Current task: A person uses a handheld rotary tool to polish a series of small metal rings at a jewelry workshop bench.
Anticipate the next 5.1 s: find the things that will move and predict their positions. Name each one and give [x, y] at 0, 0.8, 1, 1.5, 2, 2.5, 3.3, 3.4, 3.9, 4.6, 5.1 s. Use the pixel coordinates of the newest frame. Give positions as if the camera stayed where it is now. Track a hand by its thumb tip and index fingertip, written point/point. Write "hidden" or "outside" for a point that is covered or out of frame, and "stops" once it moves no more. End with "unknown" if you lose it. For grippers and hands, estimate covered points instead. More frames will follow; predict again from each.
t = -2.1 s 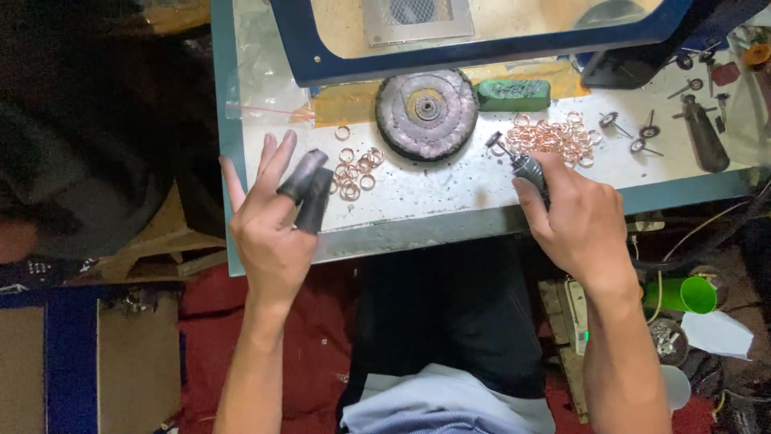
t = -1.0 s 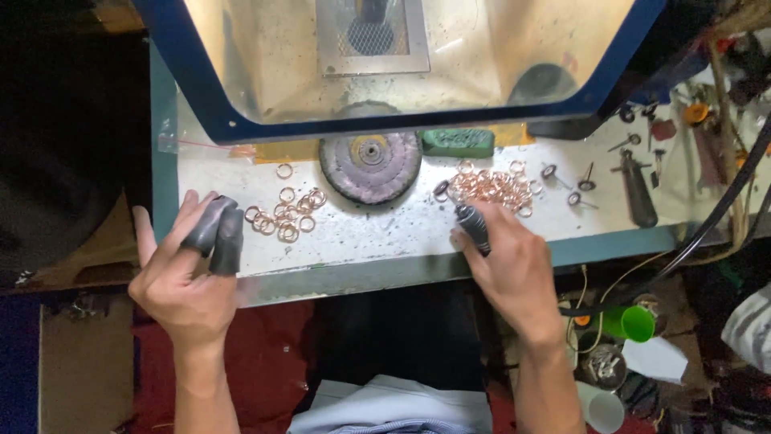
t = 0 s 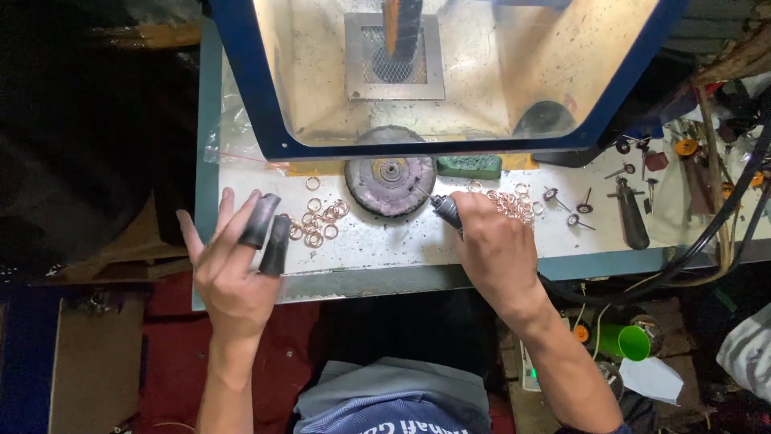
handheld rotary polishing tool: [448, 212] [411, 195] [430, 199] [513, 200] [511, 199] [451, 236] [433, 231] stops
left hand: [288, 225]/[278, 212] [374, 227]/[383, 220] [382, 223]/[385, 224] [395, 228]/[383, 223] [361, 220]/[366, 246] [348, 210]/[375, 238] [356, 211]/[368, 238] [355, 211]/[365, 239] [353, 206]/[381, 227] [348, 208]/[363, 235] [366, 210]/[393, 219]
right hand: [463, 224]/[453, 200] [401, 214]/[404, 184] [411, 217]/[425, 186] [505, 196]/[516, 187] [501, 197]/[517, 178] [443, 244]/[445, 219] [422, 240]/[432, 214] stops

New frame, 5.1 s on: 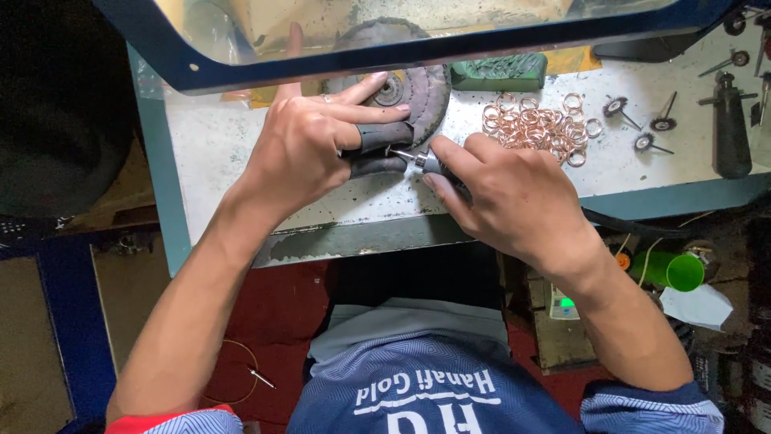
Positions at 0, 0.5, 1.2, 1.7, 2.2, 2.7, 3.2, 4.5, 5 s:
handheld rotary polishing tool: [440, 168] [441, 168] [439, 168] [440, 166] [441, 165] [440, 164] [488, 161] [523, 161] [502, 161]
left hand: [352, 144]/[386, 156] [360, 142]/[378, 155] [346, 141]/[372, 160] [341, 138]/[336, 175] [342, 138]/[371, 162] [356, 137]/[395, 143] [326, 144]/[339, 189] [280, 210]/[250, 209] [316, 212]/[302, 175]
right hand: [429, 181]/[440, 142] [429, 180]/[440, 143] [431, 182]/[439, 143] [428, 177]/[439, 142] [429, 177]/[440, 140] [428, 176]/[437, 139] [476, 170]/[486, 129] [507, 169]/[527, 139] [475, 159]/[501, 142]

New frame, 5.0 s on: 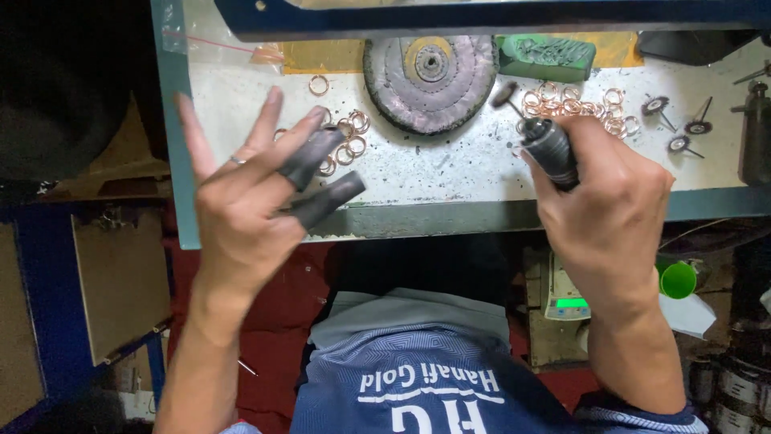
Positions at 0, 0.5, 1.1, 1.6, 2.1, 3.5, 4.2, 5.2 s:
handheld rotary polishing tool: [549, 152] [465, 89] [458, 89] [458, 111] [608, 108] [504, 166] [480, 156] [483, 156]
small rose-gold ring: hidden [439, 108] [420, 123] [425, 132] [429, 128] [427, 131] [428, 135] [425, 138]
left hand: [359, 189]/[344, 150] [369, 182]/[326, 184] [377, 144]/[387, 153] [395, 132]/[412, 134] [383, 131]/[383, 165] [371, 122]/[380, 161] [378, 112]/[380, 157] [377, 111]/[381, 162]
right hand: [519, 148]/[551, 132] [446, 102]/[473, 79] [428, 109]/[450, 83] [433, 133]/[465, 84] [592, 100]/[621, 87] [490, 179]/[498, 144] [464, 167]/[479, 130] [467, 168]/[476, 130]

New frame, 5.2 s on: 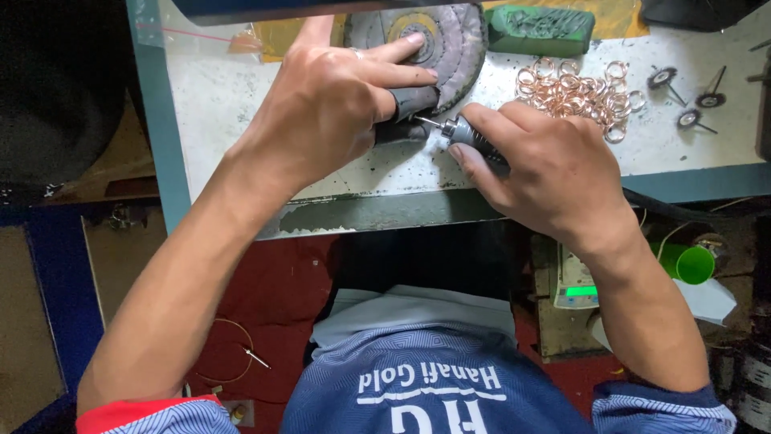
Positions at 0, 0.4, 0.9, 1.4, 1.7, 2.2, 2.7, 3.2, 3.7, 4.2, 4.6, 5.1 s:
handheld rotary polishing tool: [473, 137] [473, 137] [470, 136] [471, 138] [472, 136] [472, 134] [473, 138] [473, 136] [473, 135] [475, 143] [547, 148] [605, 130]
left hand: [358, 93]/[364, 147] [354, 92]/[357, 148] [360, 90]/[364, 145] [353, 90]/[360, 143] [356, 91]/[360, 143] [355, 90]/[367, 138] [356, 90]/[363, 142] [357, 90]/[365, 143] [361, 92]/[362, 144] [368, 85]/[373, 150] [382, 81]/[412, 112] [340, 130]/[318, 159]
right hand: [456, 151]/[466, 110] [457, 146]/[469, 111] [454, 149]/[466, 110] [458, 150]/[467, 109] [457, 151]/[466, 107] [455, 145]/[465, 108] [457, 152]/[465, 109] [457, 145]/[466, 109] [457, 146]/[466, 110] [460, 159]/[475, 115] [530, 153]/[552, 111] [579, 123]/[608, 89]

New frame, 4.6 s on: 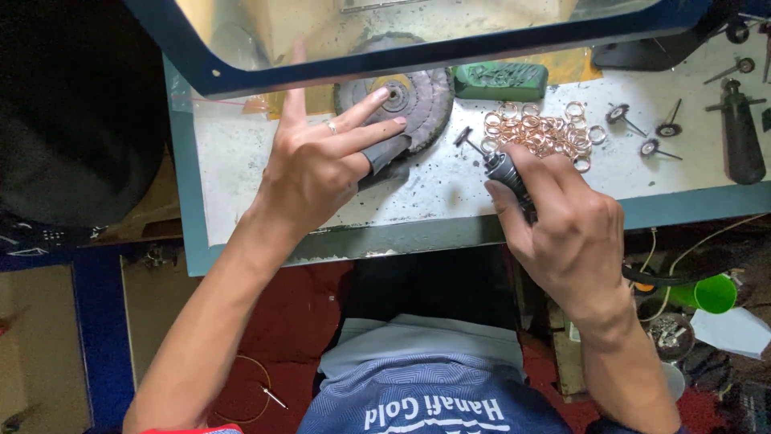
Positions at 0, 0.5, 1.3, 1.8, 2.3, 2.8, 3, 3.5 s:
handheld rotary polishing tool: [507, 178] [557, 160] [504, 134] [500, 129] [490, 129] [444, 138] [405, 129] [403, 140]
small rose-gold ring: hidden hidden hidden hidden hidden [419, 149] [385, 149] [383, 159]
left hand: [357, 129]/[386, 153] [330, 171]/[309, 195] [278, 187]/[274, 179] [331, 192]/[319, 180] [314, 190]/[309, 195] [376, 191]/[361, 146] [343, 174]/[360, 182] [354, 157]/[370, 183]
right hand: [493, 183]/[507, 147] [534, 156]/[554, 126] [491, 139]/[504, 105] [482, 136]/[506, 107] [485, 143]/[499, 110] [420, 153]/[434, 123] [394, 145]/[393, 94] [387, 159]/[396, 71]

